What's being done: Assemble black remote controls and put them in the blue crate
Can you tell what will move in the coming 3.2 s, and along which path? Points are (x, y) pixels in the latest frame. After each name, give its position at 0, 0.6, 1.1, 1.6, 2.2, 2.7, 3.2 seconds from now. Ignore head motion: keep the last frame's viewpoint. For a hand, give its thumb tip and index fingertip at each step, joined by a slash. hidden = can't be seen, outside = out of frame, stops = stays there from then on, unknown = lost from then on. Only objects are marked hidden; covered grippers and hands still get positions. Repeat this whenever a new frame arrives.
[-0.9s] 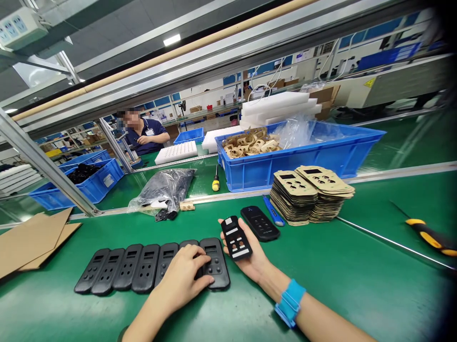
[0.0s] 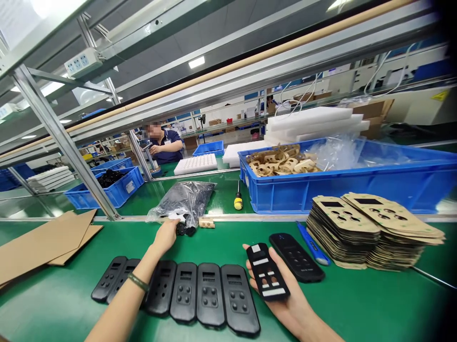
black rubber button pad: hidden (175, 237) (175, 237) (174, 238) (133, 273) (129, 287) outside
left hand: (184, 228)/(183, 221) (157, 273)/(159, 272) (159, 286)/(160, 285) (178, 241)/(176, 236) (142, 274)/(141, 266) (139, 288)/(139, 283) (187, 341)/(182, 319)
right hand: (262, 249)/(247, 246) (258, 253)/(247, 248) (259, 257)/(250, 250) (259, 255)/(247, 248) (258, 258)/(249, 250) (263, 257)/(251, 250) unknown

